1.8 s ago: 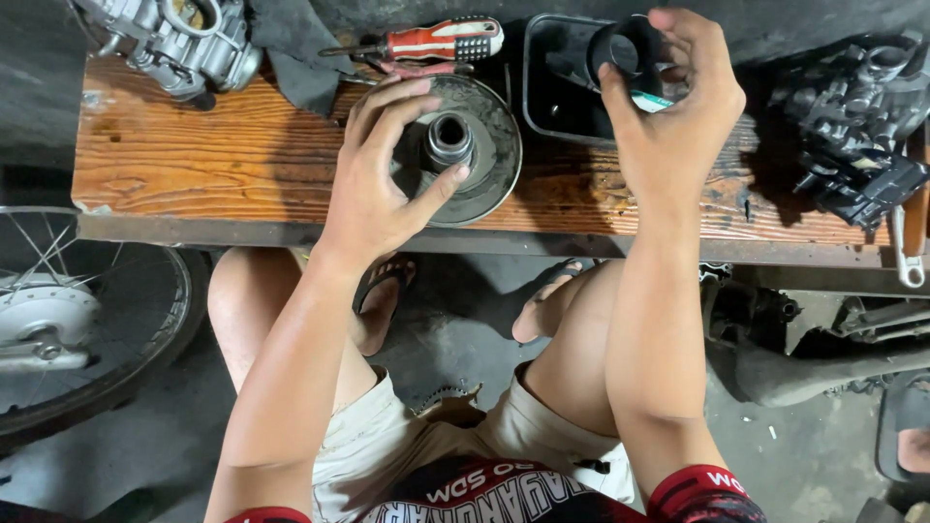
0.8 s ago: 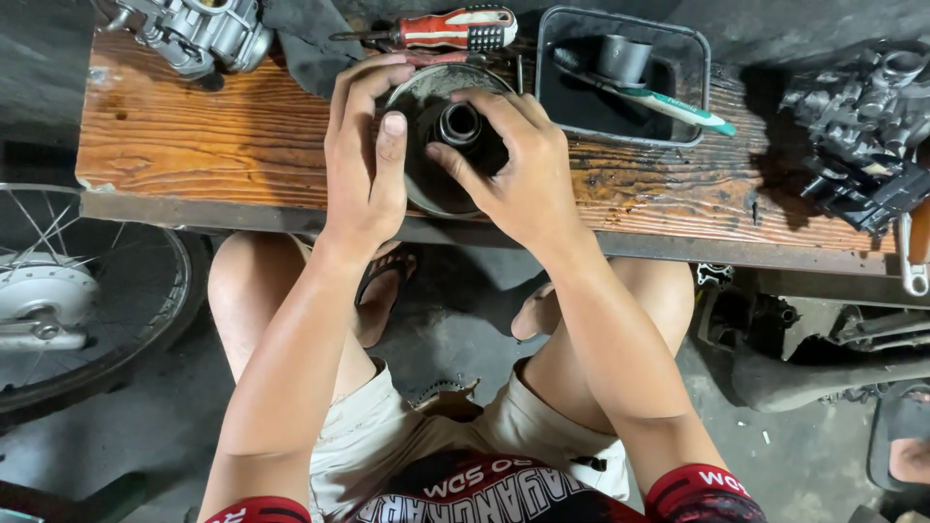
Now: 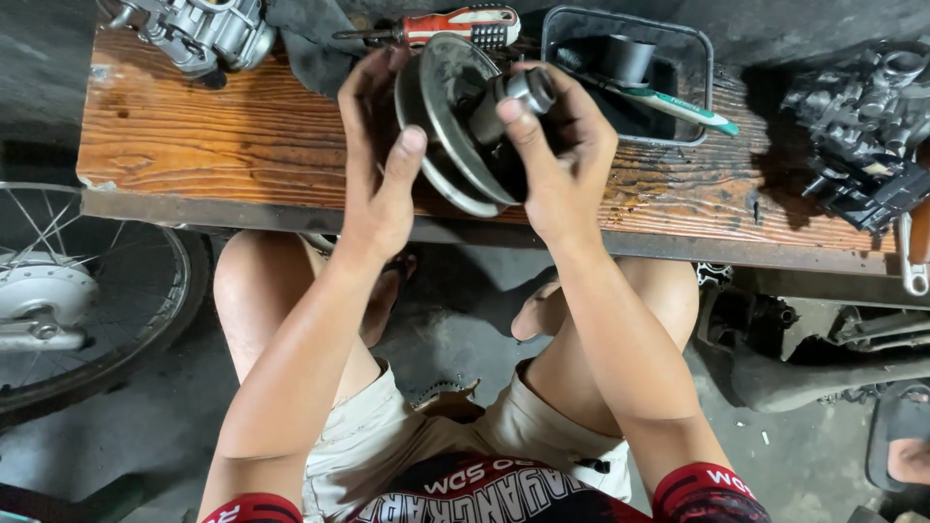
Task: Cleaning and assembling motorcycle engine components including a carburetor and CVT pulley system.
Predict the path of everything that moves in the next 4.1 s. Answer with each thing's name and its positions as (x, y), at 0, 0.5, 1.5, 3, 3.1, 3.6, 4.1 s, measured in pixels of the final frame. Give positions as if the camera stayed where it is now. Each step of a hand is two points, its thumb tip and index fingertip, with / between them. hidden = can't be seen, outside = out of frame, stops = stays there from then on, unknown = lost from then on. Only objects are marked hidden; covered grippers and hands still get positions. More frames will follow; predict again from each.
pulley half with slotted hub: (482, 119) (487, 109) (475, 94) (488, 103) (490, 103) (479, 102) (480, 111)
pulley half with long shaft: (436, 142) (443, 127) (434, 115) (443, 100) (444, 100) (432, 109) (437, 117)
left hand: (421, 137)/(389, 57) (481, 181)/(478, 172) (481, 163)/(484, 132) (486, 173)/(485, 145) (487, 174)/(486, 145) (467, 168)/(468, 149) (471, 215)/(488, 149)
right hand: (503, 111)/(519, 72) (521, 104)/(520, 84) (487, 134)/(518, 106) (501, 145)/(514, 112) (503, 138)/(511, 125) (581, 102)/(596, 82) (516, 126)/(507, 104)

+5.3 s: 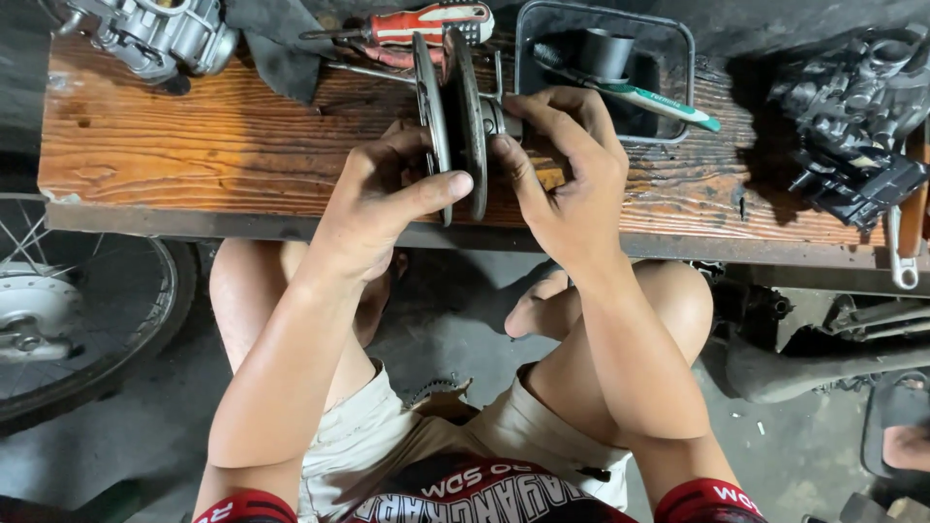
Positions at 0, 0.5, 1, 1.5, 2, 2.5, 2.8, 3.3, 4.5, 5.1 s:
pulley half with slotted hub: (474, 123) (476, 119) (474, 119) (469, 114) (472, 116) (477, 117) (477, 119) (473, 123) (487, 139) (487, 136)
pulley half with long shaft: (433, 126) (437, 115) (435, 123) (430, 113) (432, 119) (437, 118) (439, 120) (435, 127) (440, 136) (443, 145)
left hand: (459, 186)/(463, 160) (448, 149)/(477, 123) (468, 175)/(482, 143) (458, 165)/(472, 136) (450, 156)/(464, 151) (437, 151)/(420, 119) (441, 149)/(409, 122) (446, 158)/(407, 126) (439, 167)/(415, 150) (458, 214)/(409, 152)
right hand: (500, 144)/(510, 104) (496, 141)/(510, 109) (499, 140)/(505, 108) (493, 144)/(506, 109) (496, 140)/(500, 101) (496, 143)/(504, 108) (495, 138)/(502, 107) (504, 144)/(513, 108) (512, 173)/(522, 119) (497, 169)/(513, 114)

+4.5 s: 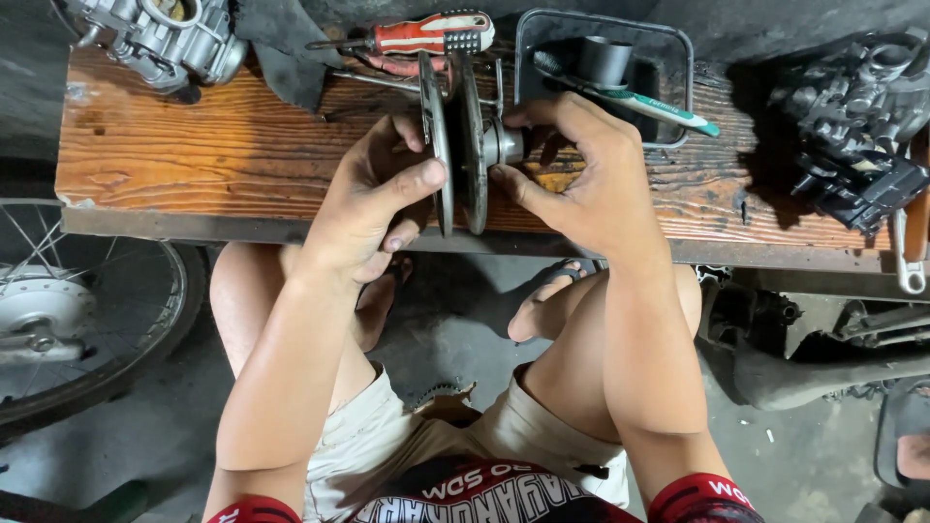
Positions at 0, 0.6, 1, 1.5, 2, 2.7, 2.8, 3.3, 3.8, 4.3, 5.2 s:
pulley half with slotted hub: (481, 144) (481, 141) (479, 145) (479, 132) (478, 126) (457, 164) (458, 163) (592, 112) (625, 107) (601, 116) (449, 136)
pulley half with long shaft: (436, 141) (438, 149) (440, 151) (436, 139) (432, 134) (407, 173) (409, 173) (382, 171) (389, 154) (352, 151) (296, 148)
left hand: (434, 171)/(412, 154) (452, 216)/(405, 156) (455, 230)/(415, 164) (457, 206)/(415, 144) (480, 242)/(390, 34) (475, 266)/(391, 79) (468, 266)/(391, 80) (454, 251)/(319, 103) (458, 232)/(330, 83) (415, 227)/(293, 82) (365, 197)/(215, 104)
right hand: (506, 177)/(515, 125) (492, 173)/(506, 120) (494, 152)/(496, 134) (555, 120)/(574, 53) (477, 234)/(498, 96) (460, 295)/(491, 42) (449, 272)/(495, 44) (590, 224)/(605, 9) (585, 211)/(583, 26) (592, 203)/(574, 49) (432, 229)/(475, 48)

